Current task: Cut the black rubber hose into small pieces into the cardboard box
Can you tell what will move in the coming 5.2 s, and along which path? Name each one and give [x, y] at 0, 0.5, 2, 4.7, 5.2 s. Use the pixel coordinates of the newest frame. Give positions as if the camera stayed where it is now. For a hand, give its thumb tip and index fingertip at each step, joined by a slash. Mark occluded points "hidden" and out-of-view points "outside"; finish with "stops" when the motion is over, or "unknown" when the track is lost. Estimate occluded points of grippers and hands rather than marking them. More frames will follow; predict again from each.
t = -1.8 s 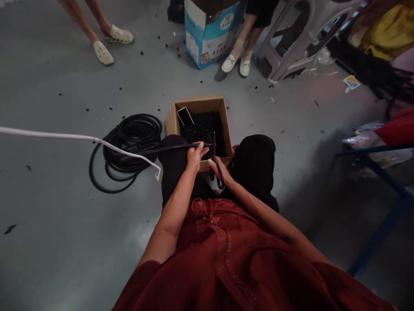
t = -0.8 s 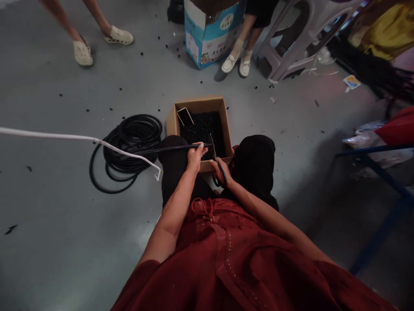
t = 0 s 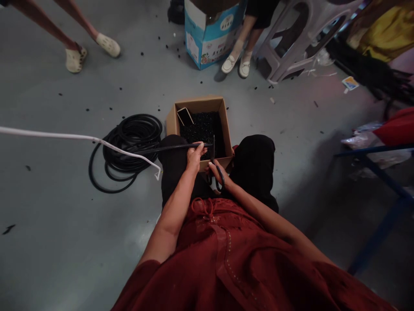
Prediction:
black rubber hose: [136, 149] [136, 149] [137, 148] [136, 129] [134, 128]
large black scissors: [215, 162] [215, 162] [215, 160] [218, 103] hidden
left hand: [204, 142]/[202, 143] [205, 142]/[202, 143] [205, 143]/[203, 144] [211, 111]/[211, 114] [215, 106]/[214, 105]
right hand: [208, 163]/[207, 164] [208, 161]/[207, 164] [207, 162]/[207, 164] [208, 108]/[213, 108] unknown

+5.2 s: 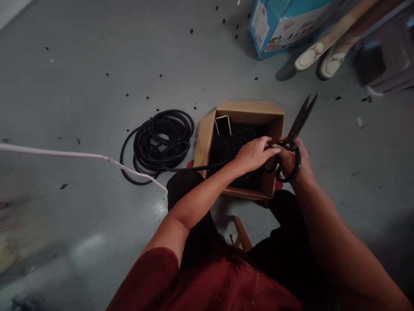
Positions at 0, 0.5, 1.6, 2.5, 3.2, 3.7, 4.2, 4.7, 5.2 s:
black rubber hose: [163, 150] [178, 149] [187, 141] [179, 139] [172, 143] [180, 142] [184, 141] [184, 140] [181, 143]
large black scissors: hidden hidden [270, 162] hidden [261, 180] [274, 164] [266, 168] [265, 169] [264, 173]
left hand: [279, 150]/[276, 143] [266, 155]/[269, 154] [258, 144]/[257, 141] [253, 150]/[253, 147] [246, 163]/[247, 166] [253, 151]/[254, 143] [255, 149]/[257, 146] [257, 152]/[257, 148] [253, 158]/[256, 155]

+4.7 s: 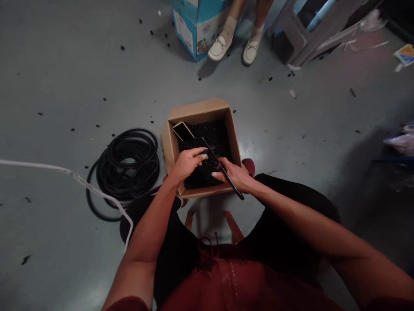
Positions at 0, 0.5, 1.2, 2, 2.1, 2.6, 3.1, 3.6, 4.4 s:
right hand: [212, 175]/[214, 166] [215, 175]/[218, 176] [214, 174]/[220, 178] [213, 171]/[212, 170] [212, 172]/[212, 170] [211, 173]/[211, 168] [212, 171]/[209, 164] unknown

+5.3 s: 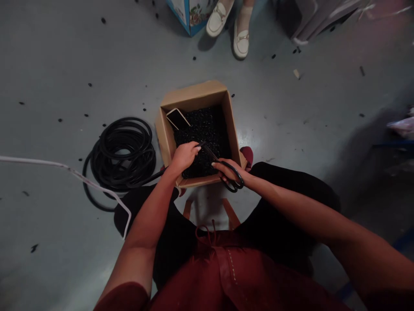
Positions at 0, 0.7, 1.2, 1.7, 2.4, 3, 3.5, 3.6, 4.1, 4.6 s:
large black scissors: [219, 162] [216, 155] [216, 155] [216, 156] [219, 154] [216, 167] [216, 170] [216, 167] [219, 152] [216, 155]
left hand: [198, 148]/[201, 151] [199, 140]/[201, 145] [199, 143]/[203, 143] [200, 145]/[203, 144] [201, 148]/[202, 145] [200, 158]/[199, 162] [197, 158]/[196, 160] [197, 154]/[197, 155] [194, 138]/[196, 132] [196, 140]/[200, 138]
right hand: [210, 164]/[217, 168] [208, 163]/[209, 157] [208, 162]/[209, 159] [208, 161]/[208, 160] [212, 158]/[216, 161] [211, 169]/[216, 173] [207, 172]/[216, 176] [209, 169]/[215, 174] [211, 153]/[213, 158] [207, 161]/[208, 158]

